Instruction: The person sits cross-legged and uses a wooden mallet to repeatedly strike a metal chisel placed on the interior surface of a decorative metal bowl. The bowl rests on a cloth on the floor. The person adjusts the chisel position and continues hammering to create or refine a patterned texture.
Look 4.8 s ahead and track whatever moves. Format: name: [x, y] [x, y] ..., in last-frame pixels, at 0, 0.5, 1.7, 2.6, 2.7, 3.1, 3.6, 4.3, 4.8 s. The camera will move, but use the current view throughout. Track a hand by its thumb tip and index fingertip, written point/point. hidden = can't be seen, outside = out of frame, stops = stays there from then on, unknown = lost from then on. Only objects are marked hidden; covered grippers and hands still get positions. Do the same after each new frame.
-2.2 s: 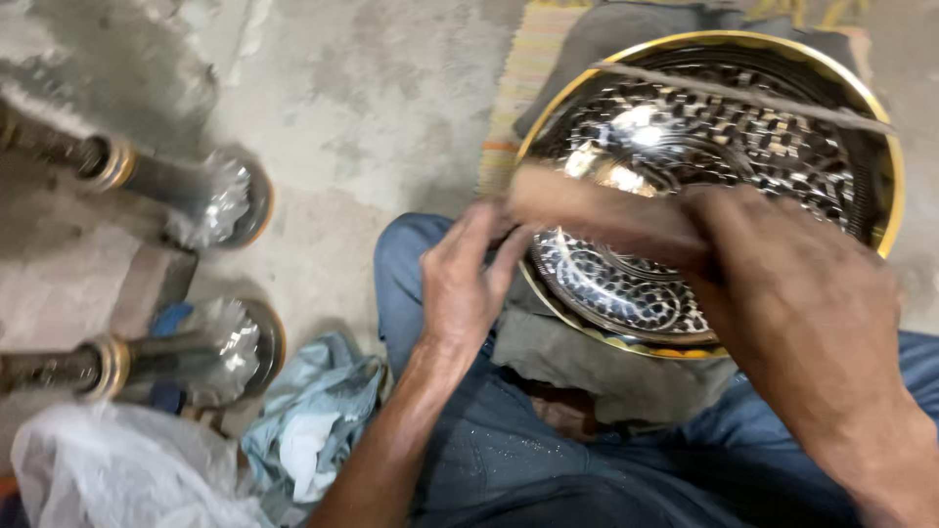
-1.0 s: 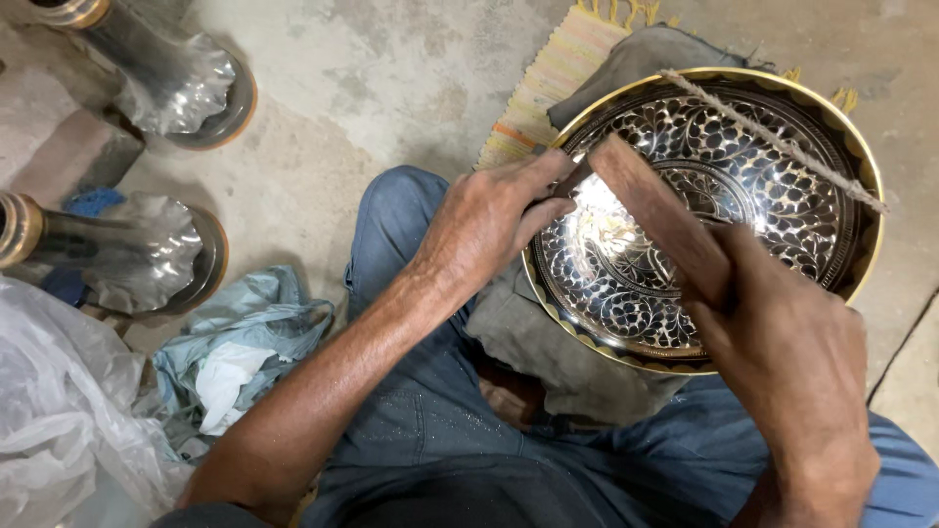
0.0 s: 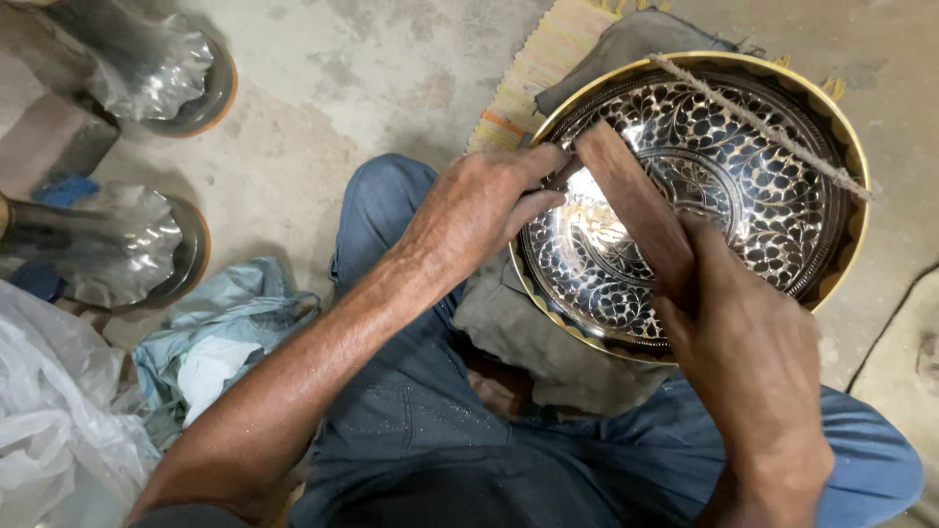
wooden mallet stick: [660, 238] [524, 188] [383, 267] [225, 242] [215, 271] [198, 289] [151, 295] [161, 303] [129, 316]
small metal chisel: [559, 175] [440, 140] [307, 214] [187, 241] [160, 263] [143, 275] [131, 274] [100, 293] [94, 298]
left hand: [560, 206]/[561, 171] [434, 167]/[438, 136] [300, 237]/[308, 210] [193, 255]/[182, 235] [185, 257]/[171, 241] [168, 272]/[151, 262] [147, 277]/[129, 268] [128, 287]/[105, 281] [121, 294]/[103, 281]
right hand: [666, 305]/[696, 240] [514, 238]/[539, 183] [373, 309]/[396, 286] [229, 273]/[222, 235] [229, 278]/[201, 242] [208, 298]/[192, 255] [159, 308]/[139, 263] [170, 314]/[160, 277] [140, 326]/[117, 283]

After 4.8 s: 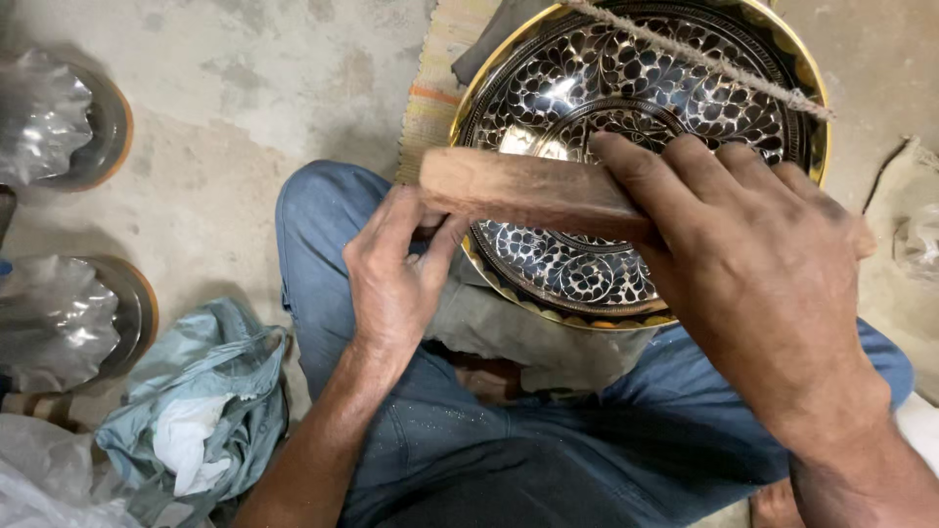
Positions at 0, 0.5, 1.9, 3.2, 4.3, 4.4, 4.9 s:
wooden mallet stick: [624, 201] [604, 223] [647, 260] [633, 273] [584, 354] [585, 353] [561, 368]
small metal chisel: [428, 229] [444, 226] [504, 239] [489, 262] [464, 299] [464, 299] [372, 388]
left hand: [464, 215]/[442, 197] [464, 243]/[438, 215] [513, 268]/[487, 237] [493, 294]/[482, 255] [461, 335]/[464, 300] [458, 336]/[458, 298] [412, 364]/[391, 352]
right hand: [623, 221]/[614, 139] [612, 253]/[621, 169] [645, 299]/[654, 228] [628, 342]/[664, 312] [596, 415]/[626, 383] [578, 407]/[610, 367] [558, 370]/[553, 321]

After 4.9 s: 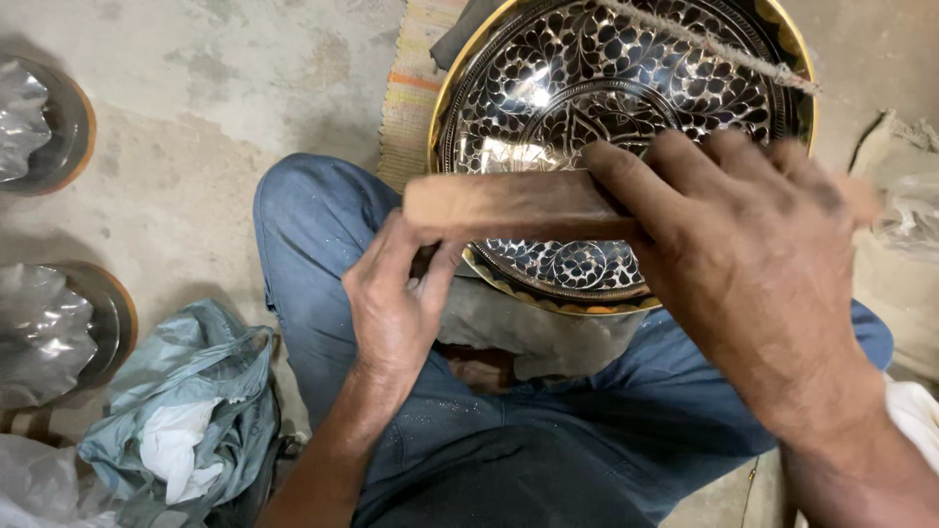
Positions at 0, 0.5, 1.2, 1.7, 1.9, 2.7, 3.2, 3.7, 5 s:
wooden mallet stick: [624, 205] [581, 224] [561, 251] [511, 279] [484, 292] [438, 309] [487, 283] [458, 253] [523, 249]
small metal chisel: [423, 258] [409, 283] hidden hidden hidden hidden hidden [312, 314] [362, 277]
left hand: [461, 234]/[441, 218] [445, 253]/[420, 245] [403, 286]/[377, 263] [380, 307]/[363, 303] [303, 342]/[318, 306] [330, 338]/[329, 334] [322, 315]/[298, 294] [344, 302]/[321, 292] [392, 280]/[370, 276]
right hand: [619, 212]/[617, 153] [597, 218]/[603, 183] [565, 249]/[533, 204] [492, 263]/[510, 245] [488, 264]/[494, 247] [445, 279]/[443, 260] [477, 272]/[470, 254] [471, 264]/[487, 239] [516, 254]/[533, 241]

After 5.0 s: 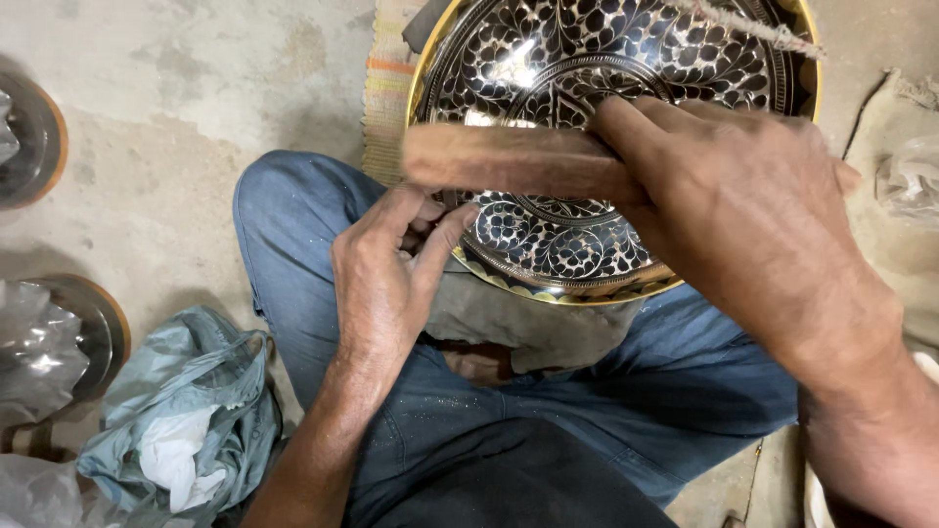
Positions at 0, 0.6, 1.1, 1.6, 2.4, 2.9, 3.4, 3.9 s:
wooden mallet stick: [616, 164] [609, 175] [605, 160] [624, 176] [645, 194] [644, 181] [635, 203] [622, 205]
small metal chisel: [437, 213] [453, 208] [460, 197] [467, 206] [490, 194] [480, 195] [479, 207] [484, 207]
left hand: [468, 215]/[444, 212] [481, 220]/[465, 189] [480, 222]/[461, 196] [488, 217]/[466, 210] [504, 221]/[483, 188] [494, 232]/[477, 190] [496, 234]/[474, 196] [500, 233]/[480, 203]
right hand: [606, 172]/[629, 154] [617, 192]/[631, 156] [621, 191]/[644, 156] [629, 203]/[642, 165] [651, 220]/[674, 186] [639, 227]/[671, 181] [631, 239]/[654, 206] [643, 230]/[667, 210]

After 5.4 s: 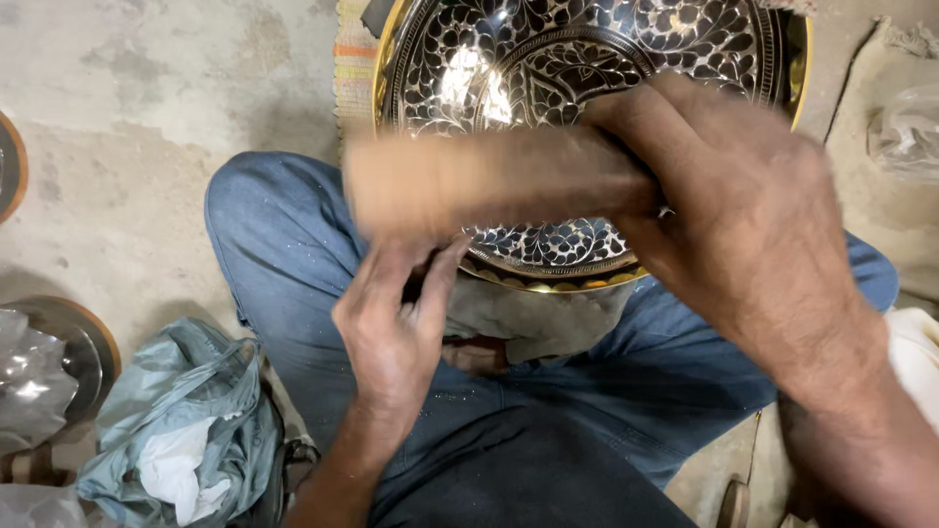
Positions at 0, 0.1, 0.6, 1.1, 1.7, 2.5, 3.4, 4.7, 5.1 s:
wooden mallet stick: [587, 173] [585, 173] [632, 164] [637, 189] [610, 182] [583, 165] [595, 139] [655, 111] [670, 110]
small metal chisel: [420, 273] [405, 290] hidden hidden hidden [391, 289] [435, 218] [467, 211] [482, 201]
left hand: [453, 250]/[429, 243] [445, 255]/[418, 240] [434, 264]/[402, 247] [434, 287]/[408, 282] [423, 273]/[402, 253] [429, 258]/[399, 241] [460, 232]/[433, 230] [488, 215]/[462, 200] [502, 209]/[477, 209]
right hand: [614, 186]/[618, 129] [603, 186]/[595, 112] [594, 165]/[611, 144] [578, 183]/[607, 150] [582, 176]/[587, 138] [581, 162]/[590, 121] [606, 151]/[630, 120] [637, 127]/[655, 84] [648, 115]/[676, 83]

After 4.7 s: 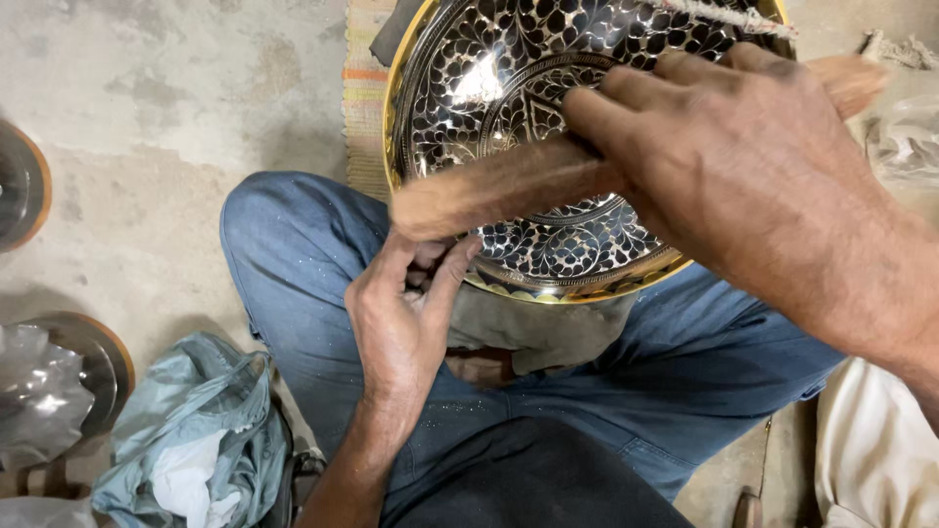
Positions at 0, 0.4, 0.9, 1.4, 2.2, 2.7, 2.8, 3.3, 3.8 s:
wooden mallet stick: [624, 154] [638, 152] [617, 147] [638, 156] [674, 166] [665, 145] [684, 160] [670, 167] [690, 167]
small metal chisel: [452, 245] [466, 235] [468, 220] [473, 223] [484, 235] [486, 216] [492, 227] [500, 216] [508, 220]
left hand: [472, 248]/[447, 234] [486, 243]/[462, 242] [494, 244]/[468, 233] [492, 242]/[465, 213] [505, 245]/[482, 242] [509, 237]/[484, 221] [511, 242]/[487, 220] [521, 242]/[495, 224] [526, 247]/[509, 229]
right hand: [608, 168]/[622, 130] [618, 156]/[643, 128] [632, 179]/[654, 138] [640, 187]/[650, 133] [668, 177]/[688, 157] [662, 183]/[683, 142] [675, 167]/[698, 142] [663, 200]/[694, 163] [701, 199]/[721, 145]

